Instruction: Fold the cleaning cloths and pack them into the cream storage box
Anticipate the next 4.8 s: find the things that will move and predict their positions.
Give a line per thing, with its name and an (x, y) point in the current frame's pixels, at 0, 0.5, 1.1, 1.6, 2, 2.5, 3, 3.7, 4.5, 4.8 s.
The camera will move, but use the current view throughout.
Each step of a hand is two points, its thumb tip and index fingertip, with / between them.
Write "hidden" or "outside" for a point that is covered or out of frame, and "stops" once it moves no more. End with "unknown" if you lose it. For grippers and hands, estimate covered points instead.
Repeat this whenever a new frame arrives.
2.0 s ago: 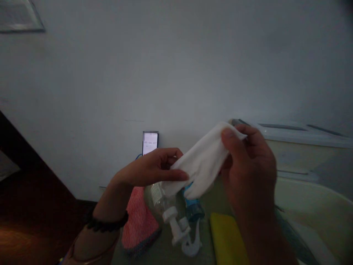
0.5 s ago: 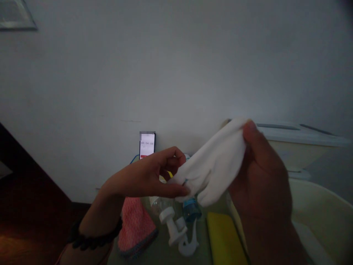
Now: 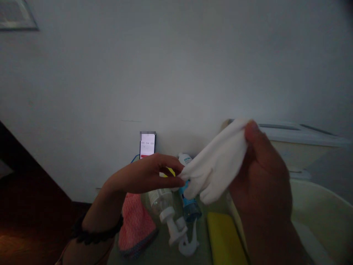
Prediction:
white cloth glove: (217, 162) (218, 160) (216, 161) (205, 162) (209, 164) (197, 170) (181, 181) (177, 168) (173, 167) (175, 164)
left hand: (185, 185)/(188, 185) (183, 173)/(179, 178) (180, 180)/(182, 173) (189, 202)/(194, 191) (187, 205)/(191, 197) (184, 217)/(192, 203) (190, 192)/(189, 185) (185, 176)/(178, 182) (180, 162)/(178, 169) (181, 171)/(181, 174)
right hand: (253, 121)/(241, 127) (253, 122)/(242, 126) (248, 123)/(238, 128) (226, 127)/(222, 134) (235, 124)/(231, 134) (208, 134)/(209, 138) (192, 143)/(195, 142) (182, 148)/(179, 148) (179, 153)/(176, 147) (181, 153)/(175, 147)

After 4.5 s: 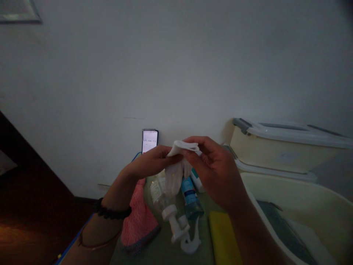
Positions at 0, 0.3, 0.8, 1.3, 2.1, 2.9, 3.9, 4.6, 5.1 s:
white cloth glove: (178, 163) (179, 161) (182, 157) (183, 166) (174, 146) (175, 151) (184, 151) (179, 159) (186, 163)
left hand: (184, 160)/(181, 167) (185, 169)/(184, 172) (186, 161)/(188, 165) (188, 169)/(185, 177) (172, 137)/(182, 133) (176, 140)/(184, 136) (183, 160)/(187, 157) (183, 143)/(175, 141) (178, 142)/(172, 143)
right hand: (185, 150)/(181, 144) (187, 150)/(181, 144) (194, 146)/(190, 139) (194, 149)/(187, 141) (184, 162)/(177, 162) (182, 153)/(185, 156) (189, 147)/(189, 145) (181, 156)/(181, 154) (195, 145)/(198, 152)

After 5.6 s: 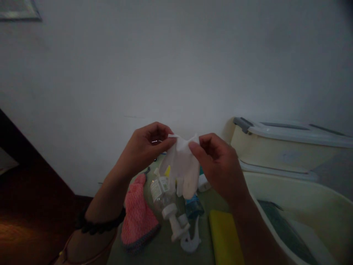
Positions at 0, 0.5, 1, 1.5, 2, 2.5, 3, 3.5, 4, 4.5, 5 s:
white cloth glove: (184, 163) (181, 159) (183, 166) (182, 164) (183, 163) (182, 164) (178, 170) (190, 176) (199, 166) (201, 165) (193, 166)
left hand: (178, 141)/(173, 139) (178, 141)/(170, 139) (186, 147)/(174, 146) (183, 146)/(180, 148) (184, 147)/(182, 146) (183, 146)/(184, 145) (184, 147)/(182, 146) (189, 161)/(185, 155) (188, 164)/(189, 162) (196, 171)/(193, 165) (192, 173)/(196, 159)
right hand: (192, 145)/(196, 152) (197, 146)/(200, 145) (190, 151)/(194, 150) (186, 151)/(186, 150) (188, 149)/(184, 148) (187, 147)/(191, 141) (184, 151)/(188, 144) (198, 141)/(207, 142) (212, 131)/(222, 136) (213, 131)/(224, 135) (206, 135)/(218, 136)

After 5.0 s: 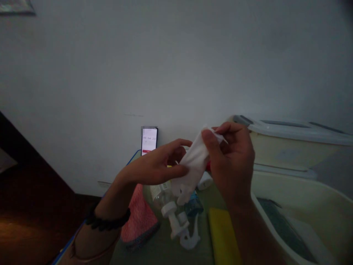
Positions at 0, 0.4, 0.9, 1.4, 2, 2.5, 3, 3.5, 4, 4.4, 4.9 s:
white cloth glove: (193, 165) (195, 159) (194, 168) (195, 177) (210, 159) (209, 159) (209, 157) (208, 158) (203, 155) (198, 164) (199, 169)
left hand: (192, 172)/(196, 158) (196, 168)/(193, 178) (205, 184)/(198, 177) (197, 207)/(198, 201) (190, 170)/(187, 161) (191, 167)/(190, 169) (190, 164)/(192, 160) (195, 169)/(194, 165) (190, 160)/(190, 161) (202, 184)/(201, 166) (198, 177)/(193, 192)
right hand: (206, 133)/(218, 134) (203, 135)/(216, 136) (199, 137)/(212, 134) (208, 135)/(221, 134) (218, 133)/(235, 131) (223, 130)/(242, 127) (221, 129)/(239, 126) (219, 130)/(236, 127) (216, 129)/(232, 127) (205, 133)/(218, 129) (202, 136)/(216, 131)

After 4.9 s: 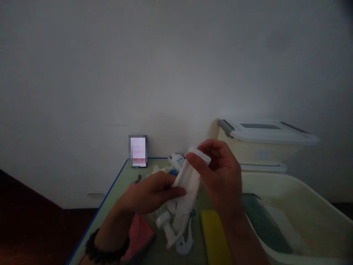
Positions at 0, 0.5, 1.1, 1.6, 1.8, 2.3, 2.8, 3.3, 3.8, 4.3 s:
white cloth glove: (186, 187) (185, 181) (182, 185) (174, 173) (165, 167) (160, 156) (160, 163) (157, 164) (154, 161) (159, 161)
left hand: (187, 192)/(183, 206) (196, 197)/(186, 194) (190, 196)/(187, 201) (177, 175)/(178, 179) (168, 163)/(175, 160) (158, 151)/(167, 144) (161, 153)/(171, 149) (161, 153)/(164, 149) (164, 161)/(165, 154) (164, 162)/(167, 154)
right hand: (187, 156)/(200, 149) (186, 158)/(197, 149) (187, 157)/(199, 149) (175, 173)/(175, 166) (175, 173)/(165, 170) (172, 171)/(162, 172) (172, 167)/(171, 161) (170, 171)/(171, 170) (169, 170)/(168, 169) (173, 167)/(173, 166)

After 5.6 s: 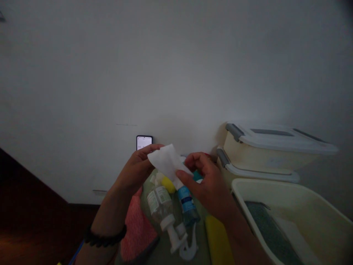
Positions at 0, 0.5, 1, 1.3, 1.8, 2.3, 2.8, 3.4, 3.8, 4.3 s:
white cloth glove: (168, 163) (164, 168) (171, 180) (171, 177) (173, 180) (177, 177) (174, 164) (172, 170) (173, 174) (178, 171)
left hand: (168, 159)/(168, 153) (169, 161)/(171, 157) (176, 171)/(177, 163) (176, 168)/(174, 162) (169, 163)/(172, 161) (178, 172)/(176, 158) (173, 162)/(173, 155) (169, 171)/(173, 161) (168, 166)/(170, 156) (168, 161)/(171, 162)
right hand: (179, 172)/(185, 165) (179, 174)/(183, 163) (183, 172)/(182, 165) (183, 171)/(181, 164) (187, 169)/(186, 160) (187, 163)/(195, 157) (180, 168)/(184, 156) (176, 175)/(172, 169) (176, 178)/(173, 174) (180, 172)/(178, 175)

